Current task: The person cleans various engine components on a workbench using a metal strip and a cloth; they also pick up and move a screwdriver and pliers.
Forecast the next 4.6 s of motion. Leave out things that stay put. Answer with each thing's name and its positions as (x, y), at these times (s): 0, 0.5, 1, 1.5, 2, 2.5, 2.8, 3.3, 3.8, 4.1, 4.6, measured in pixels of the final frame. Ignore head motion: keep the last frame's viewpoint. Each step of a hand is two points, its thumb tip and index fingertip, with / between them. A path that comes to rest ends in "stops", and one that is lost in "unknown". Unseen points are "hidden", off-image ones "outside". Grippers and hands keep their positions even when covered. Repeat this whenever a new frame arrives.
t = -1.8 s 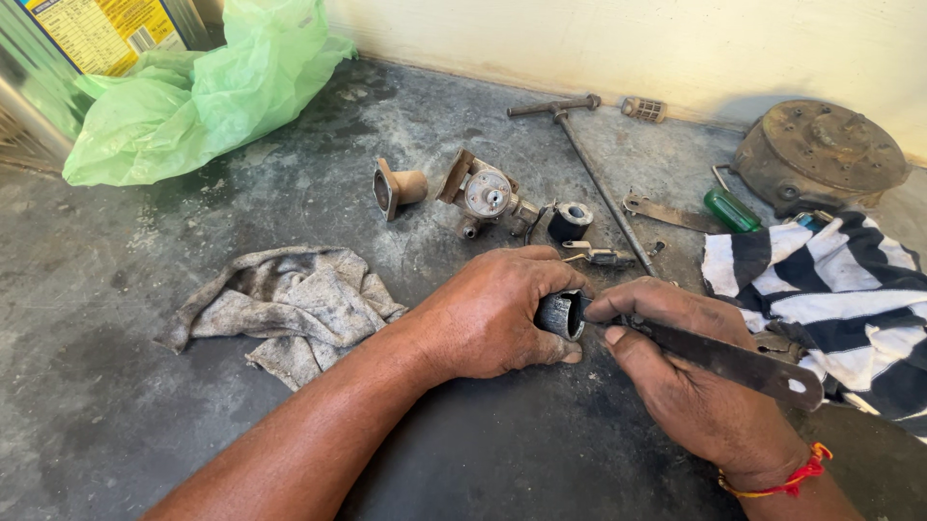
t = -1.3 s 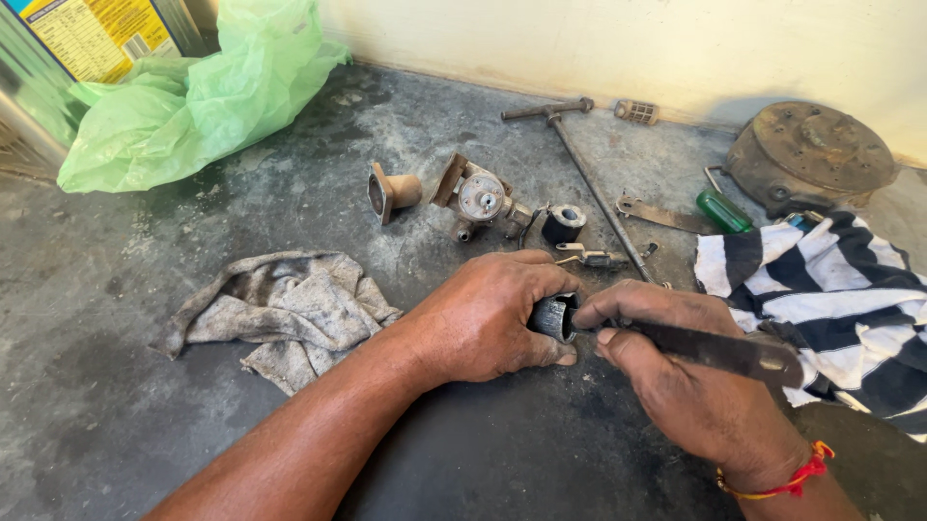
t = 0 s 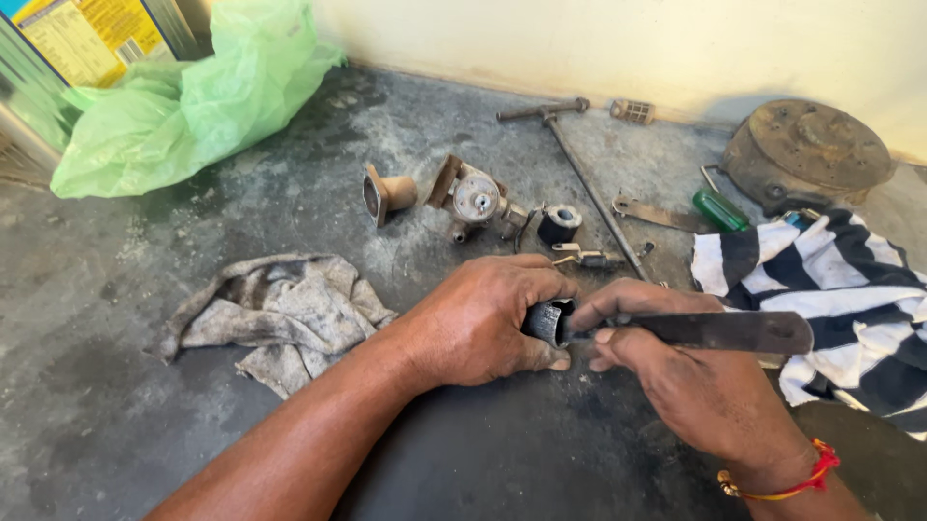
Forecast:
flat metal strip (hacksaw blade): (695, 331) (688, 339) (678, 344) (692, 323) (698, 325) (737, 314) (729, 315) (695, 341) (696, 337) (681, 338) (680, 333)
left hand: (558, 371)/(566, 312) (561, 372)/(572, 309) (559, 368)/(572, 303) (566, 368)/(559, 312) (560, 369)/(550, 314) (547, 359)/(578, 302) stops
right hand: (613, 331)/(584, 328) (602, 337)/(580, 329) (592, 340)/(582, 328) (603, 332)/(574, 321) (609, 328)/(578, 321) (644, 298)/(622, 286) (645, 303)/(620, 286) (604, 330)/(595, 295) (607, 328)/(591, 302) (600, 335)/(586, 314) (592, 330)/(581, 314)

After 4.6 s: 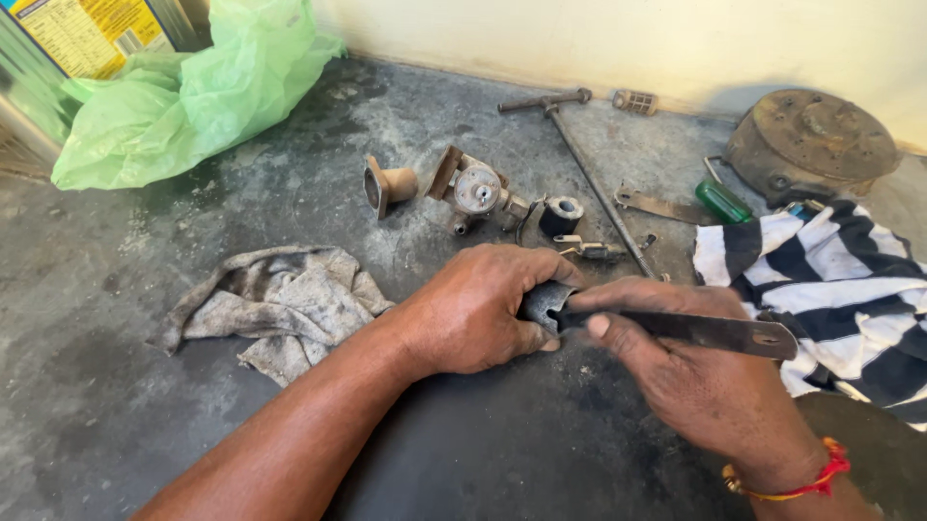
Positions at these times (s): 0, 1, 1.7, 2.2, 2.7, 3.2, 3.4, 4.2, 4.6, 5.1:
flat metal strip (hacksaw blade): (684, 329) (693, 323) (710, 313) (694, 331) (696, 333) (695, 338) (684, 338) (685, 315) (692, 323) (700, 331)
right hand: (595, 326)/(585, 310) (608, 319)/(589, 302) (619, 308)/(605, 292) (602, 320)/(590, 302) (605, 324)/(591, 303) (604, 331)/(589, 312) (598, 334)/(583, 319) (608, 319)/(586, 309) (608, 308)/(597, 286) (604, 313)/(597, 285)

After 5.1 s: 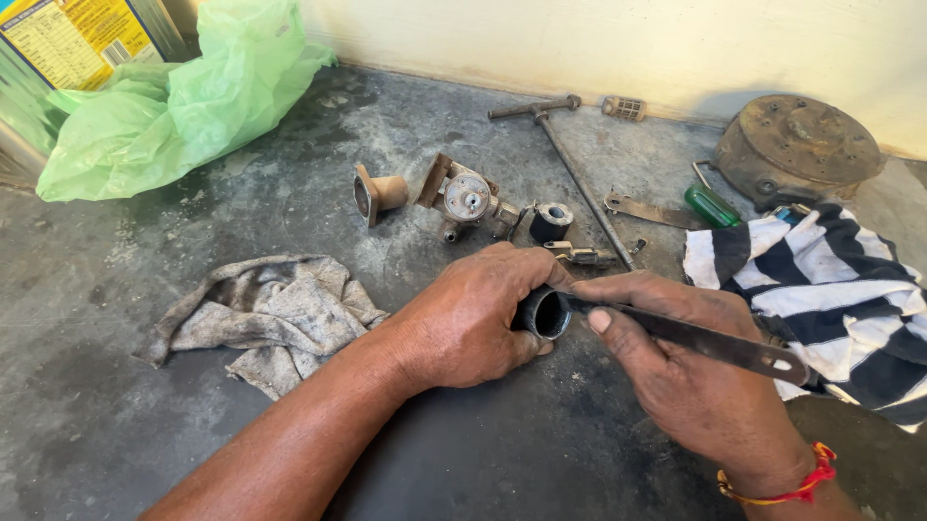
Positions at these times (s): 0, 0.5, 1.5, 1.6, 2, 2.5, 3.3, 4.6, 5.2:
metal cylindrical cup: (543, 313) (543, 313) (541, 313) (541, 316) (545, 309) (541, 307) (542, 308) (553, 262) (593, 248)
flat metal strip (hacksaw blade): (687, 334) (682, 335) (672, 332) (672, 330) (721, 317) (715, 320) (625, 326) (609, 445) (609, 445)
black and white striped cloth: (814, 298) (814, 298) (814, 298) (814, 298) (814, 298) (814, 298) (814, 298) (793, 260) (853, 258)
left hand: (547, 351)/(560, 298) (546, 353)/(561, 301) (541, 349)/(558, 310) (545, 354)/(562, 305) (552, 353)/(561, 295) (545, 353)/(560, 295) (559, 357)/(573, 281) (545, 192)/(574, 253) (593, 178)/(616, 245)
right hand: (593, 318)/(586, 289) (595, 324)/(584, 304) (599, 326)/(579, 314) (598, 327)/(577, 314) (620, 303)/(603, 291) (603, 321)/(588, 302) (593, 340)/(580, 325) (791, 299)/(802, 274) (625, 302)/(622, 264)

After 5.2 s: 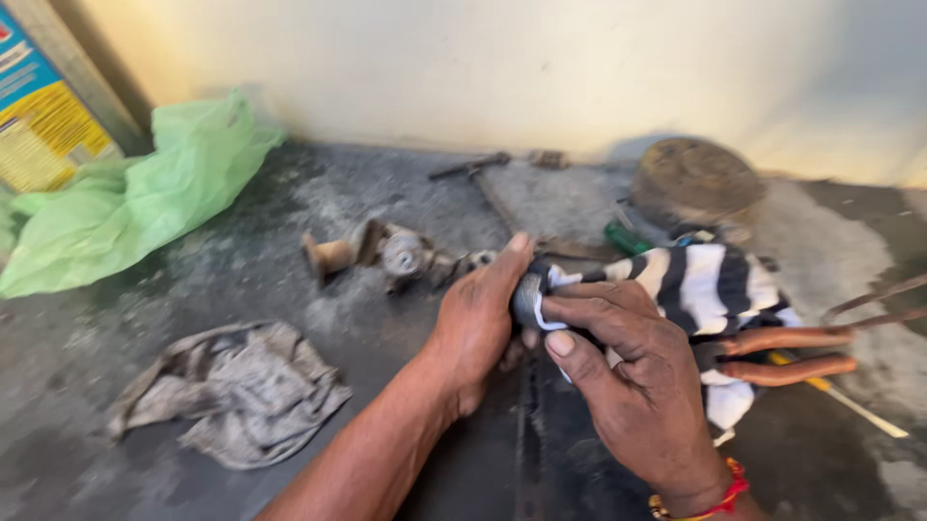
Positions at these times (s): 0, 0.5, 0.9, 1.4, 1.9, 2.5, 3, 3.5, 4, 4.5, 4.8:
metal cylindrical cup: (530, 298) (538, 315) (536, 292) (527, 320) (538, 307) (538, 320) (534, 321) (530, 322) (526, 323) (556, 305) (532, 286)
black and white striped cloth: (698, 297) (631, 339) (682, 325) (676, 339) (660, 337) (656, 341) (658, 341) (574, 374) (597, 361) (572, 393) (635, 352)
left hand: (521, 241)/(551, 293) (534, 256)/(549, 321) (561, 285)/(532, 299) (521, 254)/(541, 302) (527, 249)/(542, 296) (523, 266)/(520, 308) (553, 287)/(530, 304) (502, 251)/(498, 274) (518, 266)/(530, 325) (575, 318)/(570, 285) (499, 241)/(552, 248)
right hand: (558, 343)/(551, 312) (543, 374)/(571, 277) (583, 341)/(612, 266) (536, 361)/(572, 283) (537, 345)/(587, 272) (531, 360)/(568, 278) (556, 332)/(574, 263) (604, 321)/(615, 263) (515, 368)/(540, 282) (590, 344)/(585, 265) (709, 304)/(701, 241)

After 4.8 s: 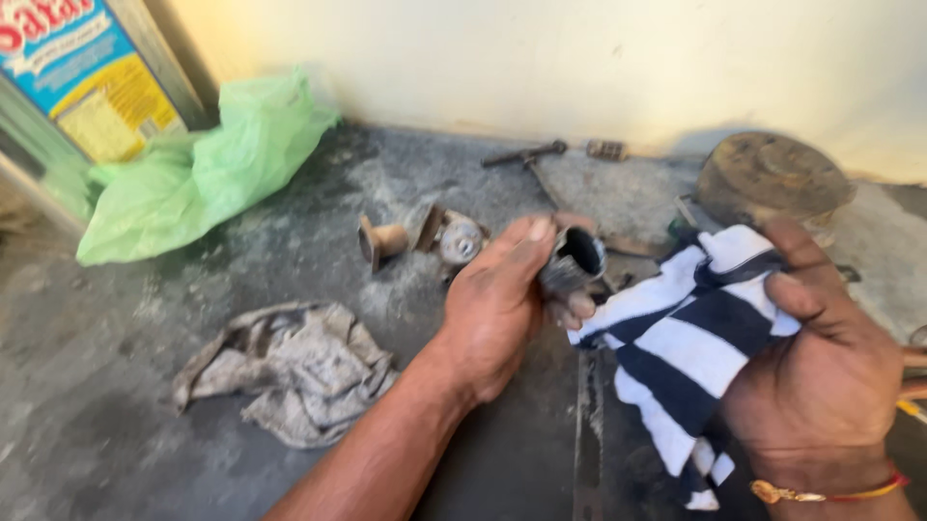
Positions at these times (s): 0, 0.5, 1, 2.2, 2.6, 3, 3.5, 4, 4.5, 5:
metal cylindrical cup: (574, 260) (575, 284) (576, 307) (591, 311) (594, 342) (593, 347) stops
black and white striped cloth: (688, 333) (624, 393) (686, 338) (831, 260) (849, 262) (849, 262) (842, 264) (840, 274) (801, 270) (801, 270)
orange-handled pliers: (913, 376) (913, 376) (913, 376) (913, 376) (913, 376) (913, 376) (913, 376) (913, 376) (913, 376) (782, 402)
left hand: (542, 211)/(596, 222) (617, 258)/(624, 230) (560, 259)/(598, 232) (619, 358)/(620, 299) (605, 395)/(604, 330) (606, 401)/(606, 341) stops
right hand: (770, 286)/(762, 220) (618, 300)/(624, 265) (781, 269)/(775, 250) (748, 272)/(752, 260) (742, 279)/(745, 260) (715, 283)/(718, 257) (725, 299)/(751, 260) (813, 304)/(856, 290) (804, 329)/(807, 311) (770, 367)/(790, 353)

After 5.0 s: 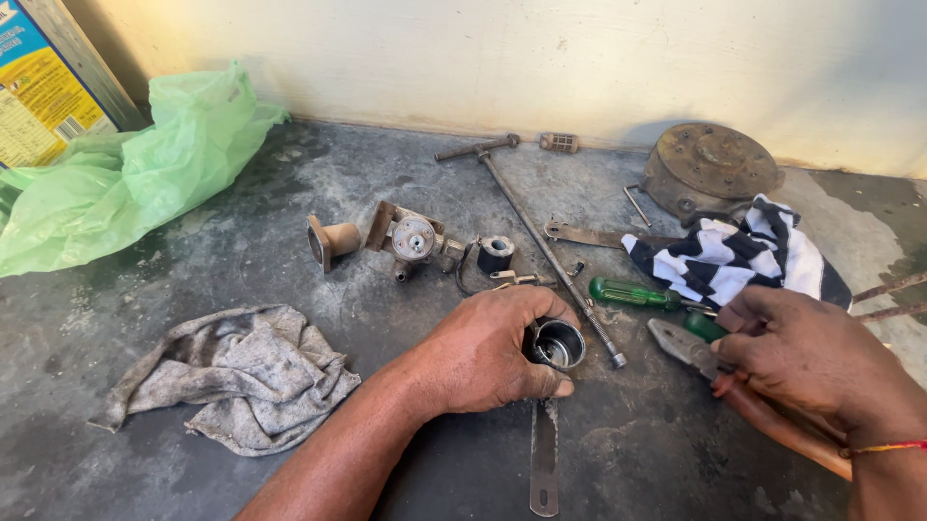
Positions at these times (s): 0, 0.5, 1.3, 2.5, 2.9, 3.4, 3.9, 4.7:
orange-handled pliers: (731, 381) (698, 377) stops
thin yellow-handled tool: (861, 387) (861, 387) (735, 311) (707, 325) (700, 315) (701, 301) (680, 277) (651, 273)
green-handled screwdriver: (707, 327) (643, 318) (647, 326) (647, 326) (647, 326) (647, 326) (647, 326) hidden
left hand: (569, 396)/(566, 338) (568, 397)/(566, 338) (563, 391)/(566, 331) (552, 405)/(570, 343) (550, 404)/(568, 346) (553, 398)/(564, 343) (553, 396)/(566, 343) (549, 391)/(562, 339)
right hand: (723, 350)/(741, 335) (671, 331)/(671, 320) (740, 324)/(727, 300) (721, 322)/(727, 306) (722, 319)/(726, 320) (780, 244)/(752, 244) (665, 299)/(663, 277) (615, 306)/(630, 288)

